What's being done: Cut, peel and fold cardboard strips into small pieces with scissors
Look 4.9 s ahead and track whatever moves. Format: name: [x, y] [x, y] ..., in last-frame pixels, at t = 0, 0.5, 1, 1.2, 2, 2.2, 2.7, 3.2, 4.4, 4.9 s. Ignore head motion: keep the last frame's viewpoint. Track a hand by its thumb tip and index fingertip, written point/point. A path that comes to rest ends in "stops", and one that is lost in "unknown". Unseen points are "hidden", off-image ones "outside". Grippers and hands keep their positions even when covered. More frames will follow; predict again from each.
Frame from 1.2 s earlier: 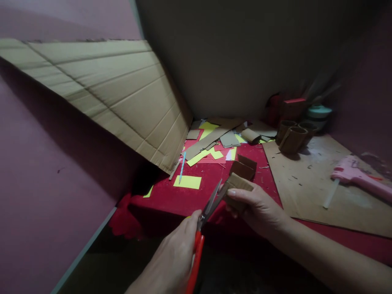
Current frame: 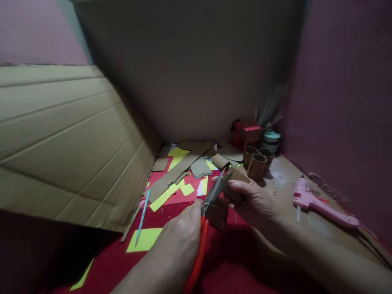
red-handled scissors: [204, 217] [209, 205] [207, 207] [207, 209] [210, 208] [210, 209] [209, 211] [206, 199] [199, 183] [204, 187]
small brown cardboard piece: [236, 185] [239, 177] [235, 180] [236, 180] [234, 184] [234, 185] [235, 184] [233, 185] [221, 195] [220, 192]
left hand: [200, 224]/[209, 211] [207, 213]/[214, 209] [200, 215]/[208, 206] [198, 216]/[205, 212] [209, 221]/[213, 212] [208, 221]/[212, 211] [198, 218]/[206, 215] [205, 207]/[210, 206] [216, 193]/[214, 180] [215, 194]/[213, 175]
right hand: [229, 184]/[226, 182] [231, 176]/[228, 171] [227, 177]/[224, 173] [227, 178]/[225, 174] [227, 184]/[225, 178] [226, 184]/[224, 178] [227, 183]/[224, 178] [228, 183]/[225, 179] [225, 193]/[220, 177] [223, 186]/[217, 185]

